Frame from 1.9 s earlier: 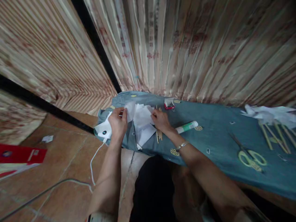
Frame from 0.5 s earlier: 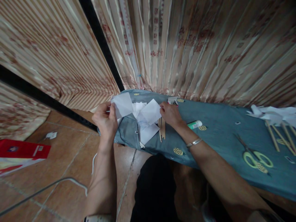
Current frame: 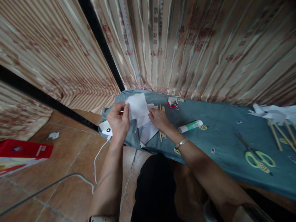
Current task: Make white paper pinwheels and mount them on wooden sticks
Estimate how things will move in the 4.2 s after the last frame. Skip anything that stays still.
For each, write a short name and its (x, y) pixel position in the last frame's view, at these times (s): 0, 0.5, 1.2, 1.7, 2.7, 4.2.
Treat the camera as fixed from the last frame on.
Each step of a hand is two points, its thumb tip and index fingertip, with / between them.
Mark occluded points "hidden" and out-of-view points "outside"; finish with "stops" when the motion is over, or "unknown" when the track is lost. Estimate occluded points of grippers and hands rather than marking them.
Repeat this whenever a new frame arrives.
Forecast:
white paper square: (137, 106) (199, 122) (215, 140) (216, 146) (223, 147) (217, 143)
left hand: (128, 105)/(128, 106) (189, 116)/(186, 118) (206, 134)/(206, 126) (198, 144)/(207, 132) (215, 153)/(219, 153) (219, 161)/(223, 151)
right hand: (151, 114)/(149, 114) (218, 126)/(212, 124) (214, 152)/(211, 142) (225, 158)/(214, 149) (235, 162)/(230, 160) (225, 145)/(225, 149)

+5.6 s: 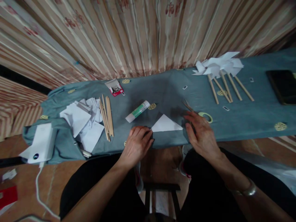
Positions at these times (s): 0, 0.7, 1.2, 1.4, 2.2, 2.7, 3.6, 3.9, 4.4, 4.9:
white paper square: (165, 125) (165, 123) (170, 127) (168, 133) (163, 134) (161, 134) (154, 129) stops
left hand: (153, 139)/(153, 133) (159, 128)/(163, 117) (159, 126)/(164, 128) (156, 131)/(163, 133) (155, 141)/(158, 140) (154, 143)/(157, 140) (149, 138)/(152, 136) (149, 140)/(149, 142) (148, 139)/(150, 134) (147, 138)/(150, 135)
right hand: (187, 125)/(182, 118) (171, 126)/(170, 126) (184, 126)/(174, 125) (181, 133)/(174, 131) (179, 140)/(171, 138) (175, 142)/(168, 138) (163, 127)/(162, 128) (161, 128)/(162, 131) (160, 127)/(160, 128) (159, 127)/(161, 128)

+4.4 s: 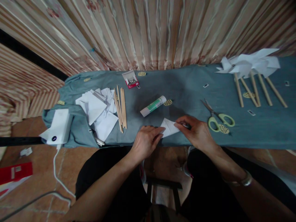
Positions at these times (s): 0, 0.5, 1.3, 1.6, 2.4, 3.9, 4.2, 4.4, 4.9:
white paper square: (169, 128) (168, 127) (168, 127) (168, 126) (171, 127) (183, 117) (188, 115) (189, 104) (200, 95)
green-handled scissors: (216, 117) (216, 117) (216, 117) (216, 117) (216, 117) (216, 117) (216, 117) (214, 116) (209, 117)
left hand: (162, 135)/(164, 130) (161, 133)/(163, 130) (161, 133)/(163, 130) (162, 133)/(162, 132) (160, 134)/(162, 130) (177, 120)/(173, 127) (180, 117)/(174, 125) (180, 107)/(173, 117) (190, 98)/(184, 109)
right hand: (176, 124)/(176, 125) (175, 124)/(176, 125) (174, 124)/(175, 125) (174, 130)/(170, 128) (192, 139)/(183, 129) (203, 121)/(199, 120) (216, 117)/(210, 111) (218, 117)/(215, 115) (208, 120)/(211, 114)

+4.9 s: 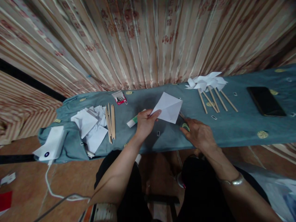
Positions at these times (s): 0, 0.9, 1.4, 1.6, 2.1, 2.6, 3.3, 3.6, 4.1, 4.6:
white paper square: (167, 108) (176, 114) (175, 118) (177, 119) (181, 122) (164, 105) (167, 106) stops
green-handled scissors: (185, 124) (190, 125) (194, 114) (197, 113) (201, 115) (199, 119) (186, 132) stops
left hand: (161, 110)/(158, 119) (166, 116)/(168, 112) (170, 120)/(172, 116) (171, 122)/(174, 118) (171, 127)/(178, 124) (160, 108)/(158, 114) (164, 111)/(161, 115) stops
right hand: (183, 127)/(185, 122) (191, 127)/(192, 124) (198, 113)/(194, 115) (198, 111)/(195, 116) (198, 115)/(197, 114) (204, 121)/(189, 118) (187, 139)/(179, 132) stops

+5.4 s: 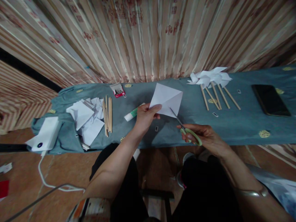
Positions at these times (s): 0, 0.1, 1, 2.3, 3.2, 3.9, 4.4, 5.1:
white paper square: (166, 101) (168, 101) (169, 103) (169, 103) (179, 124) (176, 109) (168, 109) (158, 99)
green-handled scissors: (183, 127) (183, 127) (183, 126) (183, 127) (202, 113) (192, 109) (185, 111) (174, 132)
left hand: (162, 105)/(161, 109) (163, 106)/(161, 109) (165, 107)/(163, 110) (165, 108)/(163, 110) (173, 125)/(169, 127) (178, 116)/(176, 114) (171, 115)/(167, 115) (159, 105)/(156, 105)
right hand: (183, 136)/(177, 129) (183, 136)/(177, 128) (183, 134)/(177, 128) (183, 134)/(178, 129) (193, 123)/(194, 112) (181, 113)/(186, 107) (174, 113)/(179, 108) (170, 140)/(166, 134)

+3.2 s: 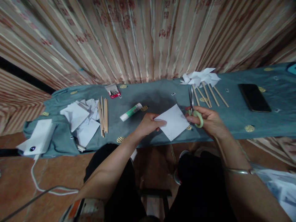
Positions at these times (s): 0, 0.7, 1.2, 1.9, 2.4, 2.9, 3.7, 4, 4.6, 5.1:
white paper square: (173, 122) (169, 108) (162, 108) (152, 99) (155, 100) stops
green-handled scissors: (193, 111) (184, 108) (177, 109) (167, 130) (166, 128) stops
left hand: (167, 123)/(163, 126) (171, 115)/(169, 112) (165, 113)/(161, 114) (153, 104)/(151, 104) (155, 106)/(153, 106) stops
right hand: (184, 120)/(185, 110) (173, 111)/(179, 106) (167, 112)/(172, 107) (164, 137)/(161, 133) (163, 135)/(160, 131) (163, 134)/(159, 130) (163, 134)/(160, 131) (163, 134)/(159, 131) (162, 135)/(160, 131) (162, 137)/(161, 132)

